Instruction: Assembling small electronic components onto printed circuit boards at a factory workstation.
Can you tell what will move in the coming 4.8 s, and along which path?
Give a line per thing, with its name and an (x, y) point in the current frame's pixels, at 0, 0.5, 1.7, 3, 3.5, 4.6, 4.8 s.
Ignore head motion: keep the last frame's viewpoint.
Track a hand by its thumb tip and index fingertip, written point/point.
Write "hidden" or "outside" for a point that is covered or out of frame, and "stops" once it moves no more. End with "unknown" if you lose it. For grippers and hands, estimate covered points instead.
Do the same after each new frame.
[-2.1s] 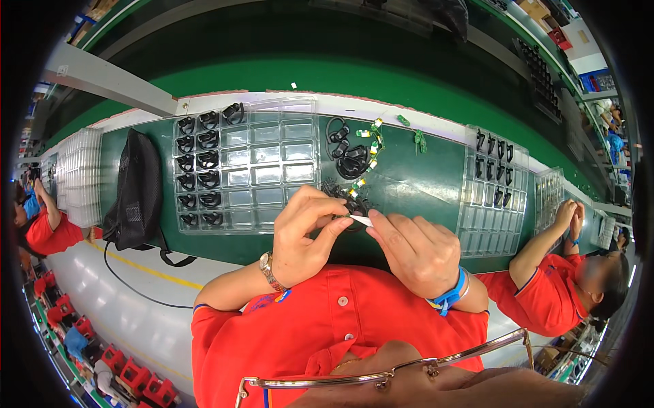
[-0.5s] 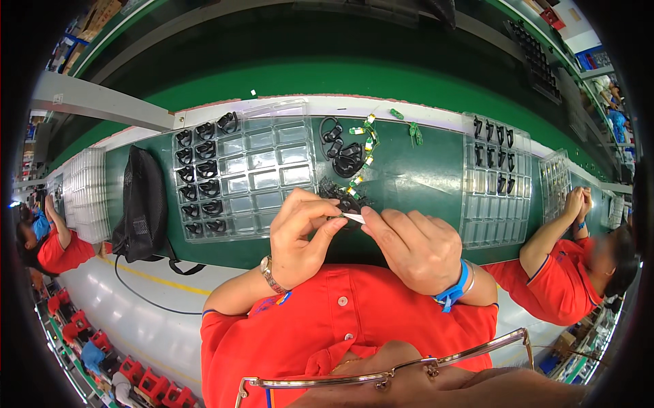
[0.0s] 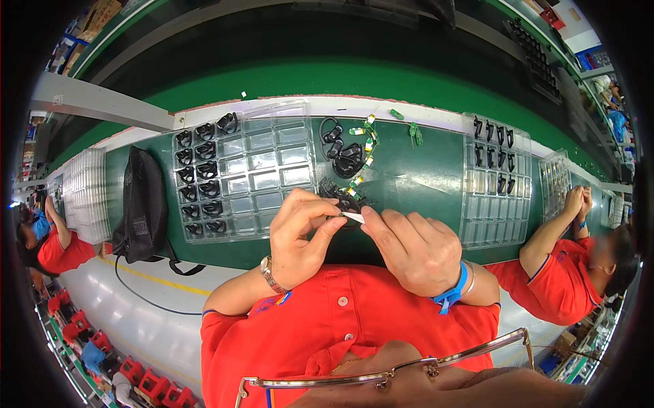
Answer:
right hand: (377, 231)/(374, 210) (376, 231)/(372, 209) (368, 234)/(369, 209) (373, 233)/(373, 209) (383, 236)/(383, 211) (364, 234)/(370, 209) (356, 234)/(364, 209)

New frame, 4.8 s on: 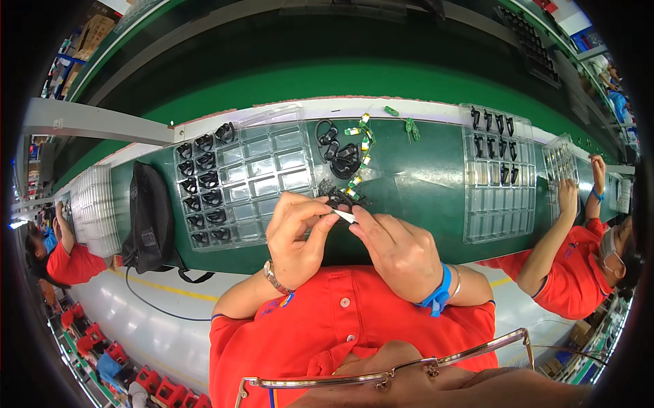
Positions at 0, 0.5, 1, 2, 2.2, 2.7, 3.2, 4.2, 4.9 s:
white-tipped tweezers: (347, 217) (341, 212) (371, 205) (341, 209) (341, 210) (342, 208) (348, 208) (343, 205) hidden
black ear-hook earphone with green circuit board: (337, 208) (337, 209) (339, 207) (317, 214) (318, 213) (318, 212) (318, 211) (322, 213) (341, 208)
left hand: (331, 215)/(328, 206) (333, 215)/(329, 203) (334, 218)/(327, 206) (301, 213)/(305, 200) (301, 211)/(305, 198) (303, 211)/(307, 194) (302, 211)/(306, 194) (306, 213)/(308, 196) (330, 219)/(323, 204)
right hand: (355, 234)/(360, 209) (371, 236)/(361, 204) (388, 222)/(385, 193) (346, 220)/(345, 202) (345, 220)/(342, 203) (347, 218)/(342, 201) (351, 219)/(352, 201) (349, 215)/(348, 198) (355, 207)/(347, 199)

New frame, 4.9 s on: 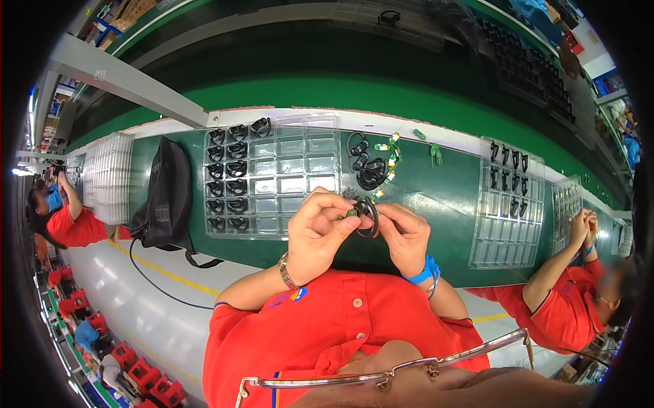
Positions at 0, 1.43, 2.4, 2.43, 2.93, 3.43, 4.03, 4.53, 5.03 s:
white-tipped tweezers: hidden (400, 220) (404, 215) (404, 215) (404, 210) (389, 221) (383, 222) (379, 218) (382, 226)
black ear-hook earphone with green circuit board: (365, 214) (370, 222) (368, 228) (368, 228) (365, 220) (366, 215) (366, 222) (372, 213) (375, 221)
left hand: (354, 222)/(351, 207) (363, 234)/(350, 193) (356, 228)/(342, 198) (357, 227)/(343, 197) (352, 216)/(350, 203) (353, 206)/(351, 199) (356, 203)/(351, 204) (358, 207)/(349, 201) (361, 217)/(351, 205)
right hand: (376, 216)/(370, 207) (371, 229)/(372, 211) (373, 228)/(371, 209) (374, 226)/(371, 209) (375, 221)/(376, 194) (397, 231)/(399, 212) (404, 229)/(402, 211) (399, 231)/(405, 217) (411, 239)/(412, 228)

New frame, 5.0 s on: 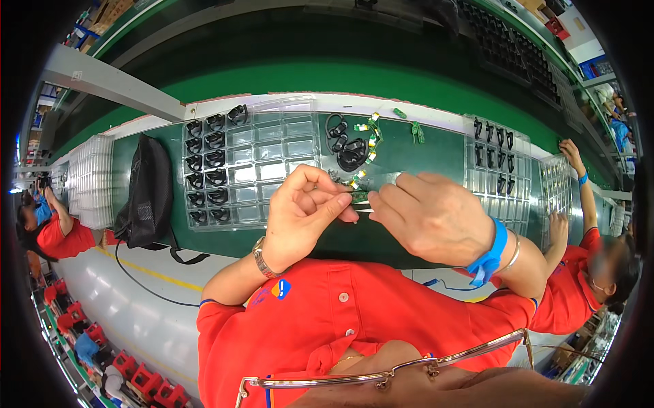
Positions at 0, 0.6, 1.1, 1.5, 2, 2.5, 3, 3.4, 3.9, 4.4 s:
white-tipped tweezers: (365, 206) (387, 182) (410, 175) (388, 182) (369, 176) (365, 228) (374, 229) (374, 234) (385, 228) (390, 230)
black ear-hook earphone with green circuit board: (357, 201) (353, 201) (353, 185) (354, 178) (337, 185) (342, 217) (352, 226) (352, 228) (355, 224) (357, 225)
left hand: (342, 198)/(331, 186) (336, 184)/(334, 183) (338, 193)/(332, 179) (349, 199)/(354, 168) (341, 196)/(337, 167) (343, 224)/(348, 209) (350, 234)/(344, 209) (355, 240)/(347, 212) (357, 234)/(349, 217) (361, 234)/(354, 217)
right hand: (396, 218)/(396, 207) (398, 193)/(402, 175) (386, 188)/(385, 162) (366, 183)/(368, 154) (350, 188)/(343, 169) (369, 233)/(364, 223) (377, 235)/(380, 227) (381, 236)/(375, 237) (368, 233)/(366, 218) (370, 233)/(374, 225)

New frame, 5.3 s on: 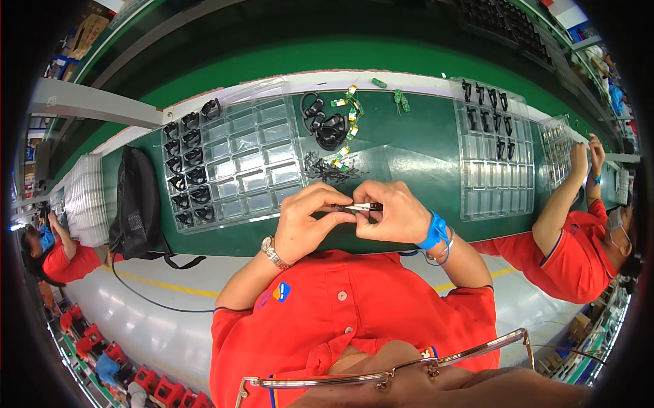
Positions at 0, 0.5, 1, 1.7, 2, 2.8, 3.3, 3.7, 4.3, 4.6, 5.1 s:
white-tipped tweezers: (366, 207) (375, 203) (385, 205) (367, 202) (365, 201) (367, 201) (369, 204) (367, 204) (401, 187) (390, 209) (395, 210)
black ear-hook earphone with green circuit board: (342, 208) (344, 205) (343, 204) (344, 197) (343, 196) (345, 198) (346, 199) (348, 198) (343, 192) (352, 200) (351, 200)
left hand: (349, 217)/(348, 201) (350, 214)/(347, 198) (348, 213)/(340, 195) (336, 208)/(335, 198) (335, 207)/(335, 197) (340, 209)/(340, 196) (344, 213)/(341, 195) (344, 213)/(341, 194) (338, 203)/(336, 190) (348, 212)/(346, 196) (350, 214)/(333, 187)
right hand: (357, 219)/(361, 203) (362, 216)/(362, 201) (362, 211)/(357, 199) (379, 201)/(370, 199) (374, 201)/(372, 199) (378, 197)/(373, 198) (376, 200)/(369, 204) (371, 204)/(364, 204) (376, 208)/(373, 187) (362, 215)/(359, 195) (365, 211)/(361, 195)

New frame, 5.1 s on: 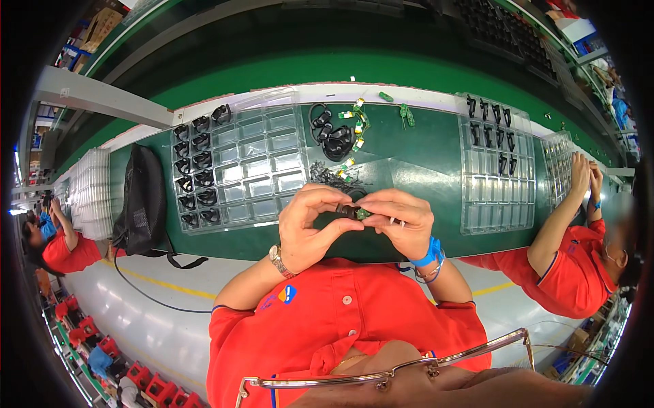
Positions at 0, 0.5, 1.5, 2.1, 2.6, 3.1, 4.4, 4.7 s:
white-tipped tweezers: (396, 221) (404, 209) (387, 205) (389, 206) (386, 210) (377, 209) (366, 202) (363, 206)
black ear-hook earphone with green circuit board: (354, 210) (362, 195) (348, 205) (350, 207) (350, 212) (349, 212) (348, 201) (348, 201)
left hand: (352, 224)/(337, 197) (348, 213)/(332, 195) (347, 213)/(344, 196) (350, 218)/(350, 196) (353, 225)/(354, 200) (342, 213)/(348, 202) (343, 203)/(346, 191) (343, 201)/(345, 190)
right hand: (367, 221)/(364, 205) (370, 209)/(372, 192) (358, 211)/(357, 204) (362, 209)/(360, 200) (360, 214)/(361, 205) (354, 213)/(357, 206) (353, 210)/(361, 204) (355, 208)/(362, 203)

